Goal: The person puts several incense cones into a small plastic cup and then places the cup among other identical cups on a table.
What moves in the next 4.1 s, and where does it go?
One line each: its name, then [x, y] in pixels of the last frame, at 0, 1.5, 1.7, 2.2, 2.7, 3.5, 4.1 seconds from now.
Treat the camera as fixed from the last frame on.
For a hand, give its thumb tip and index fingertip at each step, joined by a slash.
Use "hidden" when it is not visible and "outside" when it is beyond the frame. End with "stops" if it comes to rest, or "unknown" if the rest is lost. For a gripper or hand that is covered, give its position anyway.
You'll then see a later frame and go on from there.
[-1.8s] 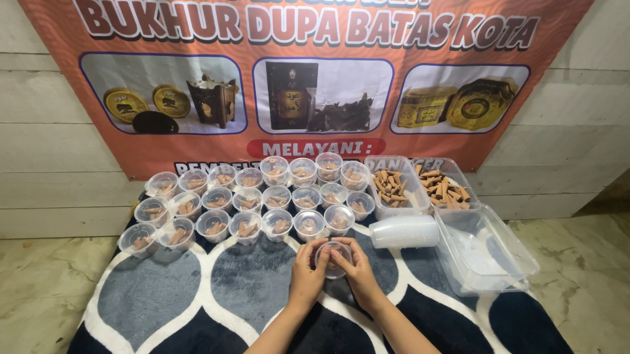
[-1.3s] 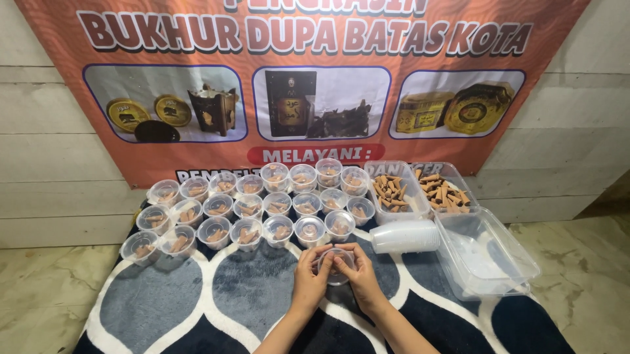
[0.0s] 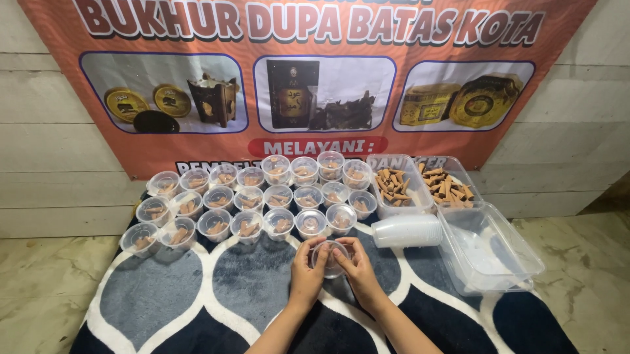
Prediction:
right hand: [334, 252]/[335, 243] [346, 244]/[348, 242] [336, 251]/[344, 247] [335, 252]/[336, 246] [335, 252]/[335, 248] [347, 243]/[348, 241] [333, 251]/[333, 241]

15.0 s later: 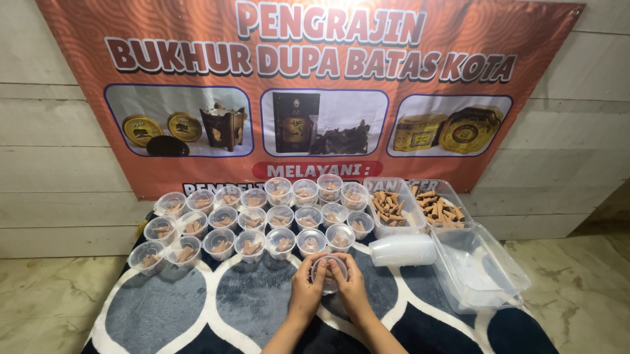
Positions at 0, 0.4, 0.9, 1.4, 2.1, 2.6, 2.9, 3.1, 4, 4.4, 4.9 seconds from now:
right hand: [331, 262]/[329, 258] [330, 262]/[328, 259] [334, 262]/[327, 258] [353, 255]/[342, 243] [334, 260]/[338, 260] [326, 264]/[327, 254] [326, 264]/[327, 256] [333, 261]/[333, 253] [333, 263]/[340, 265] [329, 264]/[327, 259] [331, 264]/[329, 259]

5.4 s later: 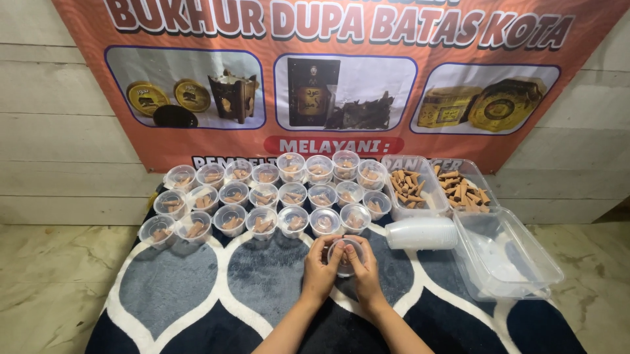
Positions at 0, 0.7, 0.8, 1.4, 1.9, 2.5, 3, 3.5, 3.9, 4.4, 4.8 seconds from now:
lidded clear plastic cup with incense cones: [344, 257] [357, 253] [351, 256] [346, 252] [343, 247] [335, 251] [343, 246] [332, 255] [281, 217] [261, 171] [260, 167]
left hand: [342, 244]/[342, 239] [343, 252]/[340, 245] [339, 253]/[338, 248] [335, 248]/[334, 245] [328, 243]/[333, 239] [322, 236]/[331, 237] [324, 237]/[331, 236] [310, 245]/[320, 243] [264, 221]/[264, 214] [249, 171]/[245, 174] [251, 156]/[252, 165]
right hand: [348, 247]/[343, 239] [363, 243]/[356, 239] [360, 245]/[352, 242] [360, 243]/[348, 240] [356, 240]/[348, 245] [330, 251]/[333, 238] [342, 244]/[343, 237] [341, 239]/[344, 246] [292, 219]/[305, 211] [250, 181]/[260, 174] [251, 186]/[255, 169]

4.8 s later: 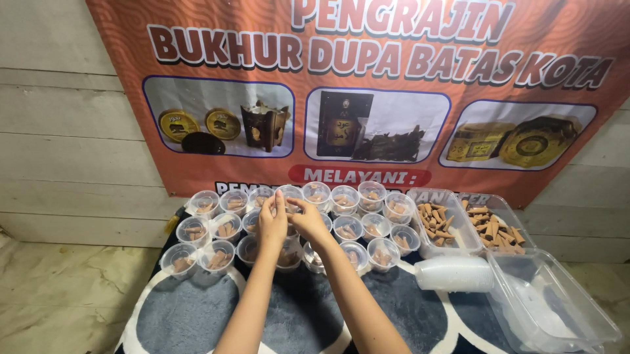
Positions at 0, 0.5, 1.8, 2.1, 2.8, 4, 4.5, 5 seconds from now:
stack of empty clear plastic cups: [454, 273] [454, 273] [454, 273] [454, 273] [447, 270] [444, 269] stops
empty clear plastic cup: hidden hidden hidden hidden hidden [411, 269] [408, 272] [404, 281]
left hand: [280, 189]/[278, 196] [279, 188]/[283, 199] [383, 291]/[407, 292] unknown
right hand: [275, 217]/[279, 200] [295, 215]/[287, 197] [349, 268]/[342, 259] [420, 275]/[409, 262] [458, 267]/[452, 258] [441, 268]/[431, 257] [435, 265]/[434, 261] [441, 266]/[435, 260]

